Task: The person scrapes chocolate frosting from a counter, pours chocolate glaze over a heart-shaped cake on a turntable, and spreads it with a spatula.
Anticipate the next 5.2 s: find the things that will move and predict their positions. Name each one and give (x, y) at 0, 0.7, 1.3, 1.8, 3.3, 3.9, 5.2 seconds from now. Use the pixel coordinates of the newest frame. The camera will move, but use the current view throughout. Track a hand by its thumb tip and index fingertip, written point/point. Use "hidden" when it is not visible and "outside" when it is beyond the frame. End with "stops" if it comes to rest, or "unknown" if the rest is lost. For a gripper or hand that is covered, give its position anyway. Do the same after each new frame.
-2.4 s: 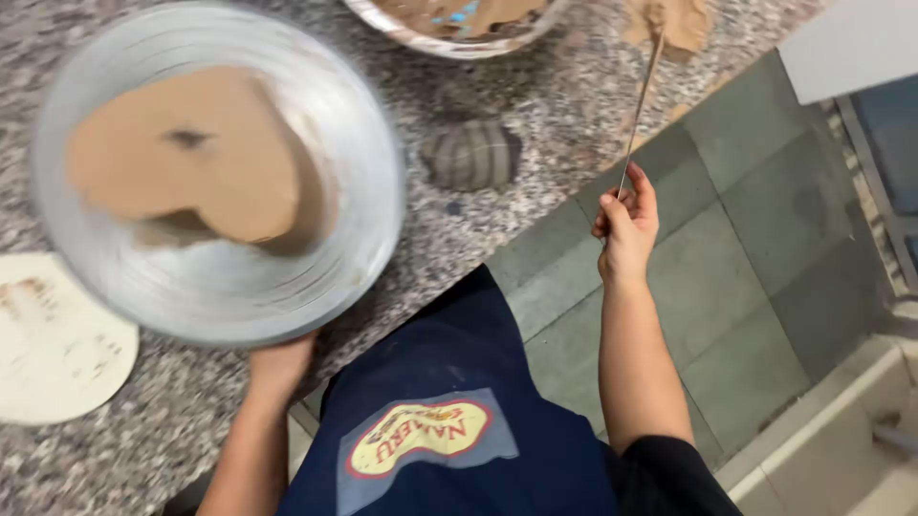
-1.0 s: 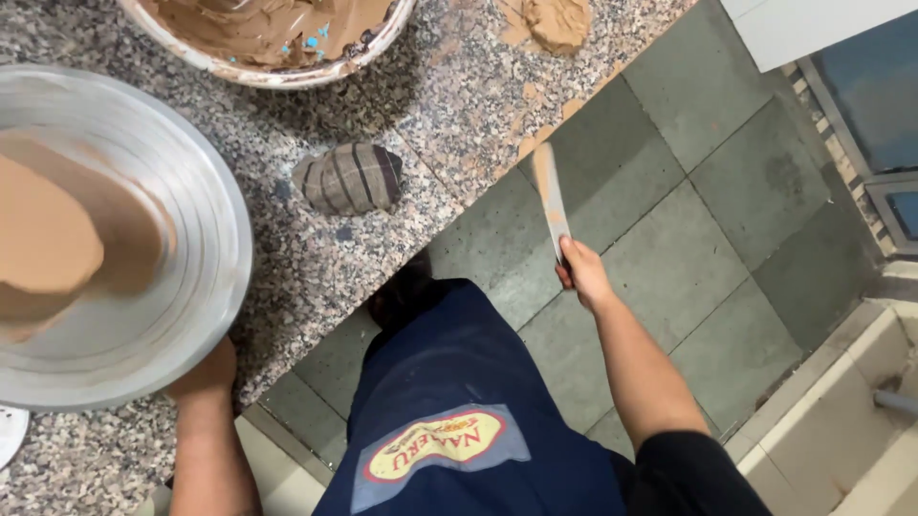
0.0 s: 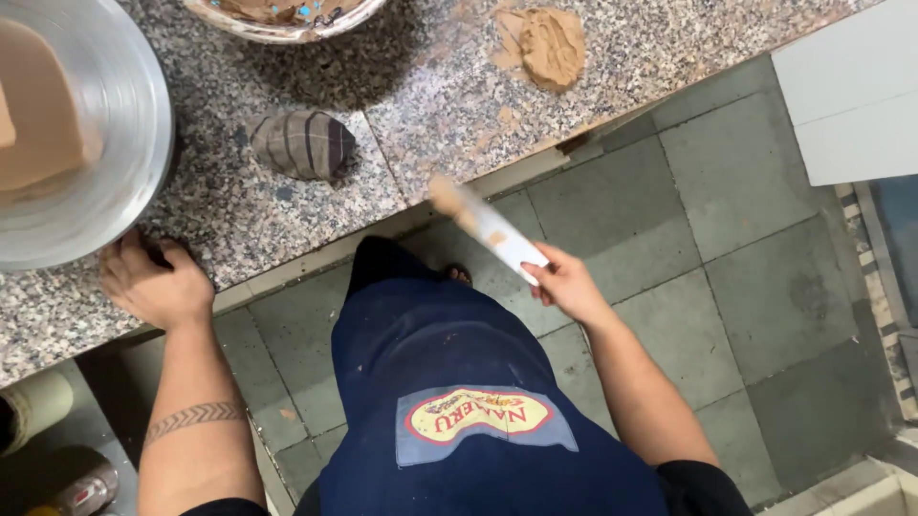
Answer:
long metal icing spatula: (493, 232) (568, 223) (717, 107) (534, 203) (503, 186) (500, 179) (587, 117)
left hand: (166, 248)/(135, 231) (169, 250)/(132, 225) (177, 239)/(140, 212) (178, 243)/(139, 216) (170, 242)/(132, 218) stops
right hand: (525, 267)/(520, 247) (583, 274)/(595, 246) (703, 163)/(740, 129) (560, 260)/(561, 219) (531, 239)/(532, 197) (529, 224)/(536, 183) (572, 168)/(584, 151)

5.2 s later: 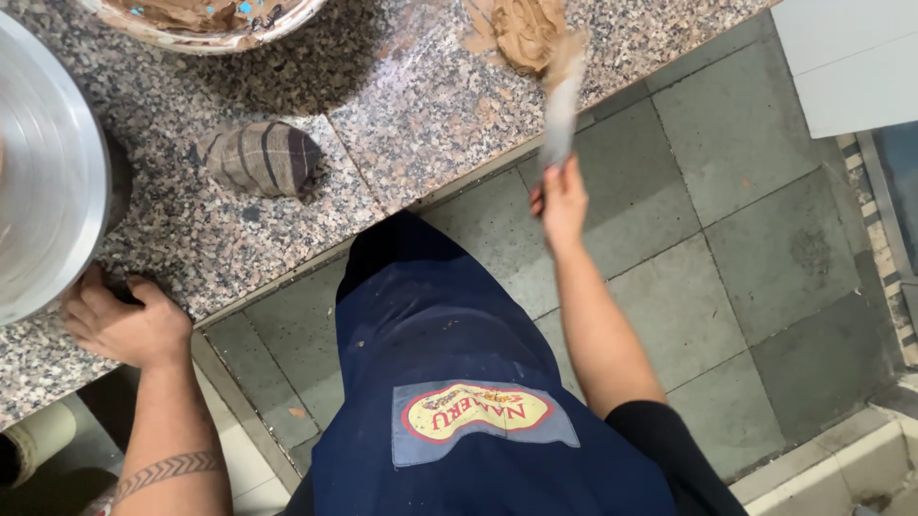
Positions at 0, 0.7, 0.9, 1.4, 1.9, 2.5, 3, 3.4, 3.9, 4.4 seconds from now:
long metal icing spatula: (561, 112) (550, 90) (548, 163) (531, 98) (536, 207) (524, 171) (533, 107) (566, 208) (512, 238) outside
left hand: (136, 291)/(92, 270) (140, 291)/(98, 271) (144, 292)/(103, 271) (144, 290)/(101, 267) (151, 293)/(107, 271) (148, 291)/(104, 267) (150, 291)/(108, 269) (155, 290)/(112, 270) (153, 293)/(109, 271) (160, 297)/(121, 281)
right hand: (550, 167)/(562, 147) (548, 164)/(569, 128) (557, 216)/(568, 185) (544, 158)/(534, 164) (550, 239)/(549, 259) (566, 219)/(570, 192) (531, 186)/(543, 152) (596, 269)/(595, 245) (557, 267)/(546, 249) (870, 211)/(833, 194)

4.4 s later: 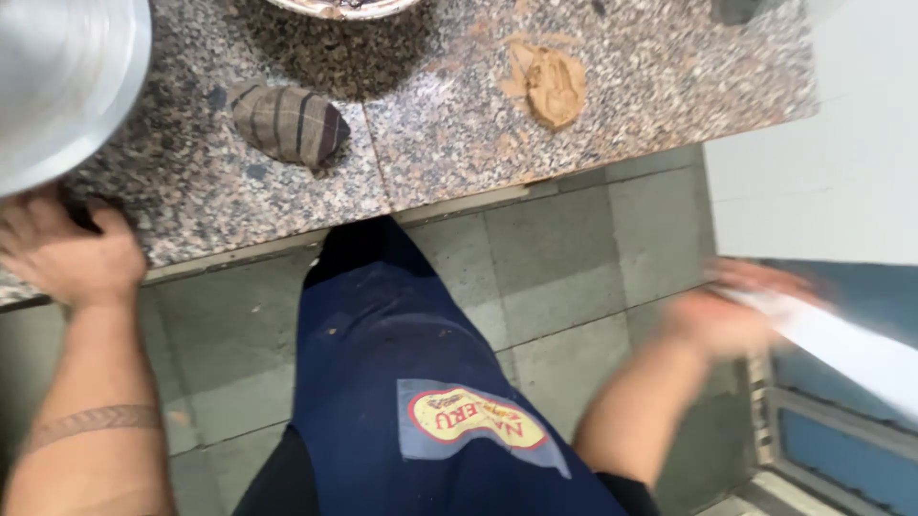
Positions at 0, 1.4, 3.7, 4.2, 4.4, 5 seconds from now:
long metal icing spatula: (839, 341) (490, 223) (594, 179) (558, 227) (539, 191) (605, 192)
left hand: (98, 224)/(54, 194) (97, 216)/(56, 174) unknown
right hand: (799, 295)/(774, 275) (519, 281)/(530, 252) (572, 212)/(574, 206) (549, 292)/(565, 267) (543, 261)/(545, 243) (603, 243)/(610, 229)

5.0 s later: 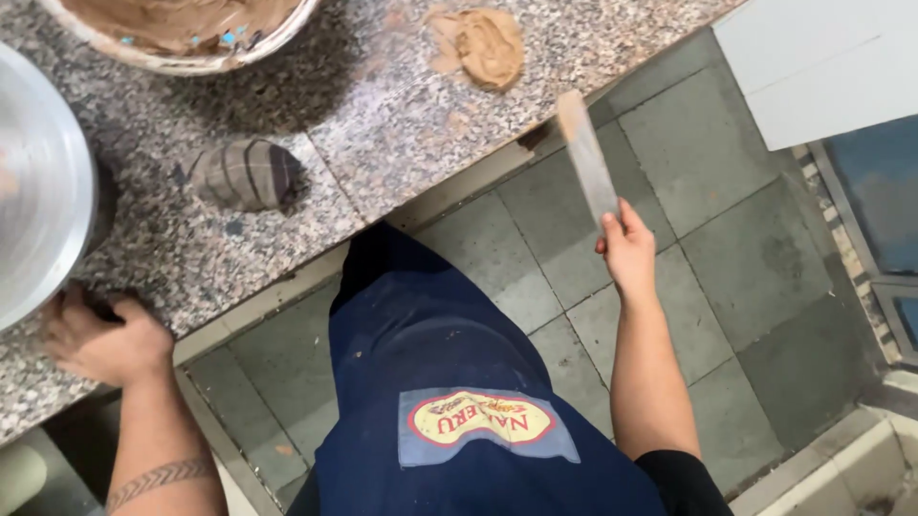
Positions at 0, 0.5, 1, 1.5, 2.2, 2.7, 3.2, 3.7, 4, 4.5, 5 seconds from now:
long metal icing spatula: (590, 165) (548, 178) (600, 157) (545, 172) (587, 183) (307, 156) (239, 54) (290, 84) (250, 125) (218, 143) (192, 124)
round metal cake turntable: (32, 179) (32, 179) (32, 179) (32, 179) (32, 179) (32, 179) (32, 179) outside outside outside outside
heart-shaped chocolate cake: hidden outside outside outside outside outside outside outside (7, 155) outside outside
left hand: (121, 314)/(75, 293) (124, 312)/(82, 290) (123, 313)/(78, 291) (127, 312)/(91, 291) (129, 301)/(72, 284) (141, 331)/(104, 305) (138, 325)/(116, 305) (4, 311)/(18, 277) outside outside outside
right hand: (601, 218)/(607, 200) (567, 240)/(573, 213) (611, 219)/(619, 190) (559, 243)/(565, 213) (567, 261)/(569, 249) (333, 246)/(330, 229) (281, 161)/(275, 144) (277, 179)/(283, 141) (230, 229)/(248, 173) (218, 237)/(244, 201) (207, 221)/(232, 168)

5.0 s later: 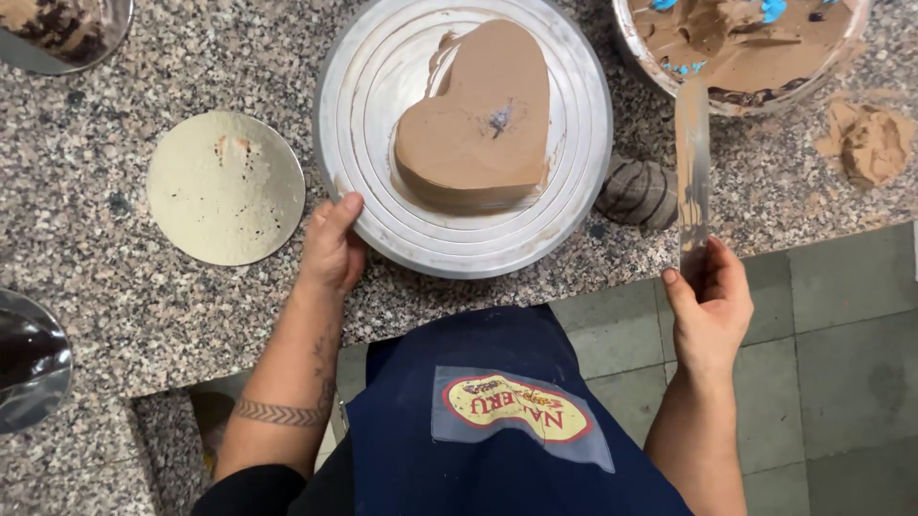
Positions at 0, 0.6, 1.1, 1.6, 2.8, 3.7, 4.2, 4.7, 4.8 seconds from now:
long metal icing spatula: (693, 186) (658, 159) (668, 180) (645, 170) (595, 173) (576, 203) (570, 222) (784, 238) (811, 230)
round metal cake turntable: (463, 132) (466, 102) (469, 85) (472, 90) (459, 92) (459, 92) (466, 87) (446, 67) (446, 60)
heart-shaped chocolate cake: (478, 122) (487, 87) (483, 78) (495, 80) (488, 75) (488, 77) (485, 72) (457, 44) (455, 39)
left hand: (354, 201)/(374, 188) (432, 232)/(438, 208) (356, 159)/(373, 151) (380, 190)/(393, 181) (409, 210)/(424, 207) (454, 225)/(468, 220) (501, 256)/(512, 245) (390, 209)/(405, 189) (379, 187)/(390, 170)
right hand: (669, 272)/(709, 235) (659, 239)/(690, 198) (661, 258)/(693, 220) (650, 244)/(689, 196) (621, 248)/(643, 199) (605, 275)/(623, 224) (602, 290)/(618, 238) (758, 295)/(765, 277) (776, 294)/(795, 270)

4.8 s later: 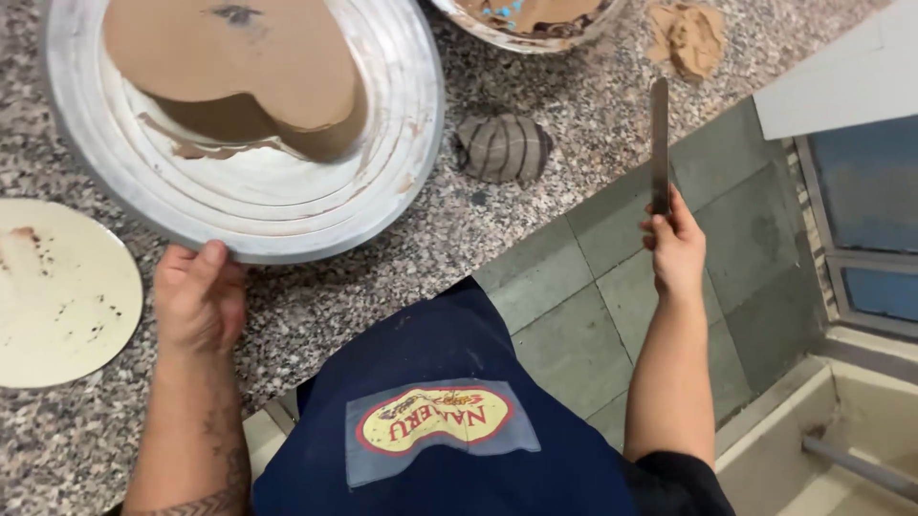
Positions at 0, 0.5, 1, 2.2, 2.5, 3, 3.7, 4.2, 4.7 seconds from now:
long metal icing spatula: (660, 151) (624, 175) (487, 138) (434, 168) (437, 143) (426, 124) (414, 142) (425, 159) (434, 176)
round metal cake turntable: (244, 89) (256, 93) (267, 113) (268, 117) (271, 116) (273, 119) (281, 117) stops
heart-shaped chocolate cake: (241, 66) (247, 68) (273, 92) (264, 99) (267, 102) (262, 110) stops
left hand: (219, 251)/(229, 225) (220, 247)/(231, 234) (98, 190)/(123, 186) (337, 263)/(355, 252) (188, 244)/(221, 225) (247, 265)/(270, 248) (289, 268)/(308, 258) (283, 262)/(303, 253) (321, 253)/(342, 247)
right hand: (650, 216)/(658, 190) (628, 234)/(636, 204) (526, 208)/(540, 152) (484, 235)/(488, 180) (487, 212)/(492, 157) (474, 197)/(478, 139) (467, 209)/(468, 152) (480, 227)/(481, 172) (491, 243)/(491, 187)

